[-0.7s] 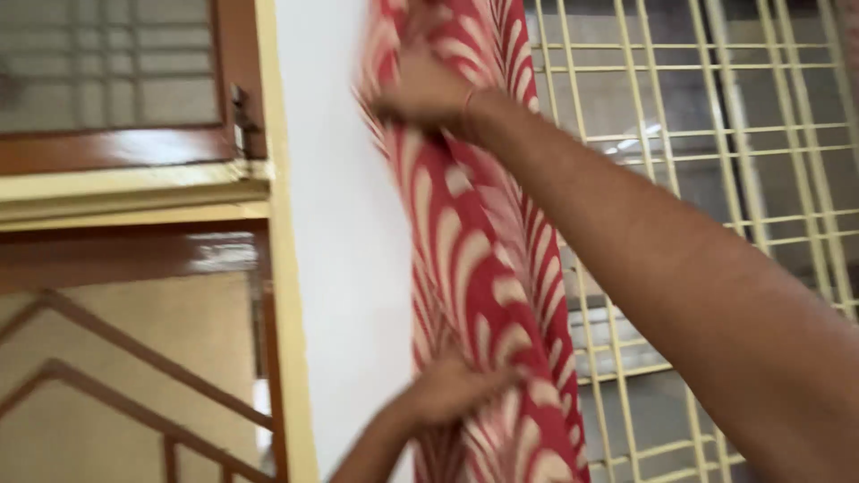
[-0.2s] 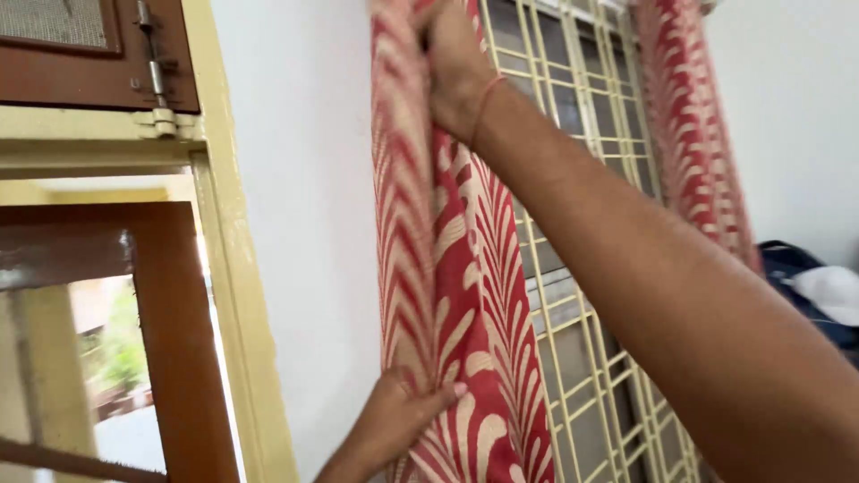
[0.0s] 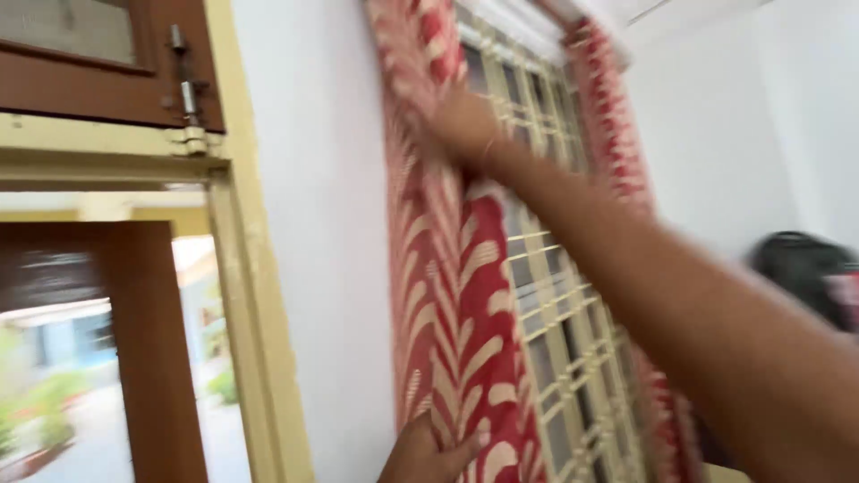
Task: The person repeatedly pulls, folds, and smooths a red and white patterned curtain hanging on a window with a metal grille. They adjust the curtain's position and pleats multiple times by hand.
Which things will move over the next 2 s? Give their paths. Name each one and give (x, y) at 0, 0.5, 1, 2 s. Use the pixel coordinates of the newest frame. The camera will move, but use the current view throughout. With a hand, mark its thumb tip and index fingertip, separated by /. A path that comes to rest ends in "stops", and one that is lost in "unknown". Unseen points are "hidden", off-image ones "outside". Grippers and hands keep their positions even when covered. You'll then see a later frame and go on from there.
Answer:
red and white patterned curtain: (454, 275) (493, 423) outside outside
left hand: (476, 431)/(470, 400) outside outside outside
right hand: (405, 131)/(416, 123) (487, 365)/(507, 367) outside outside

